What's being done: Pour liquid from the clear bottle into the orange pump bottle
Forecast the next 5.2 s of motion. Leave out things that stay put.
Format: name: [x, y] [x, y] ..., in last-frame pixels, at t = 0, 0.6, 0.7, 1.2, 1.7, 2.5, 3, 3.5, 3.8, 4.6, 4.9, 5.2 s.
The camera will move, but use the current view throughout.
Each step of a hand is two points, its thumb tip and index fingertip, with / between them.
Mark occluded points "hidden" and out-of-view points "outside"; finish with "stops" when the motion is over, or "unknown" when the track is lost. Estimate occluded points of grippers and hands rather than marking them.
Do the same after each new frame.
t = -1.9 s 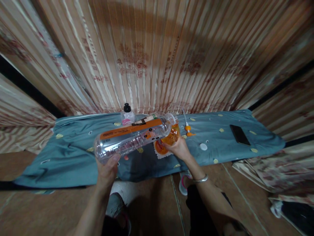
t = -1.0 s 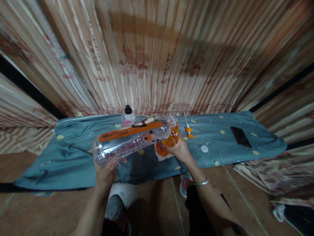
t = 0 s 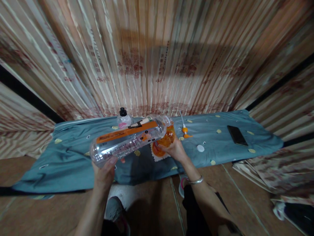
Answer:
left hand: [119, 153]/[107, 133] [118, 151]/[108, 131] [118, 150]/[108, 131] [119, 151]/[107, 131] [117, 152]/[101, 131] [116, 153]/[103, 133] [117, 153]/[102, 130] [117, 153]/[99, 128] [117, 153]/[102, 130] [119, 154]/[105, 133] stops

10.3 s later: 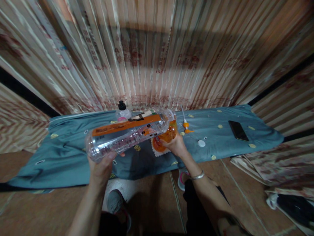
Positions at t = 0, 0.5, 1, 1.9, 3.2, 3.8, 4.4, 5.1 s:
left hand: [118, 149]/[104, 127] [118, 149]/[104, 126] [119, 148]/[101, 124] [119, 148]/[100, 123] [118, 149]/[100, 123] [119, 149]/[104, 124] [121, 149]/[96, 117] [121, 148]/[97, 118]

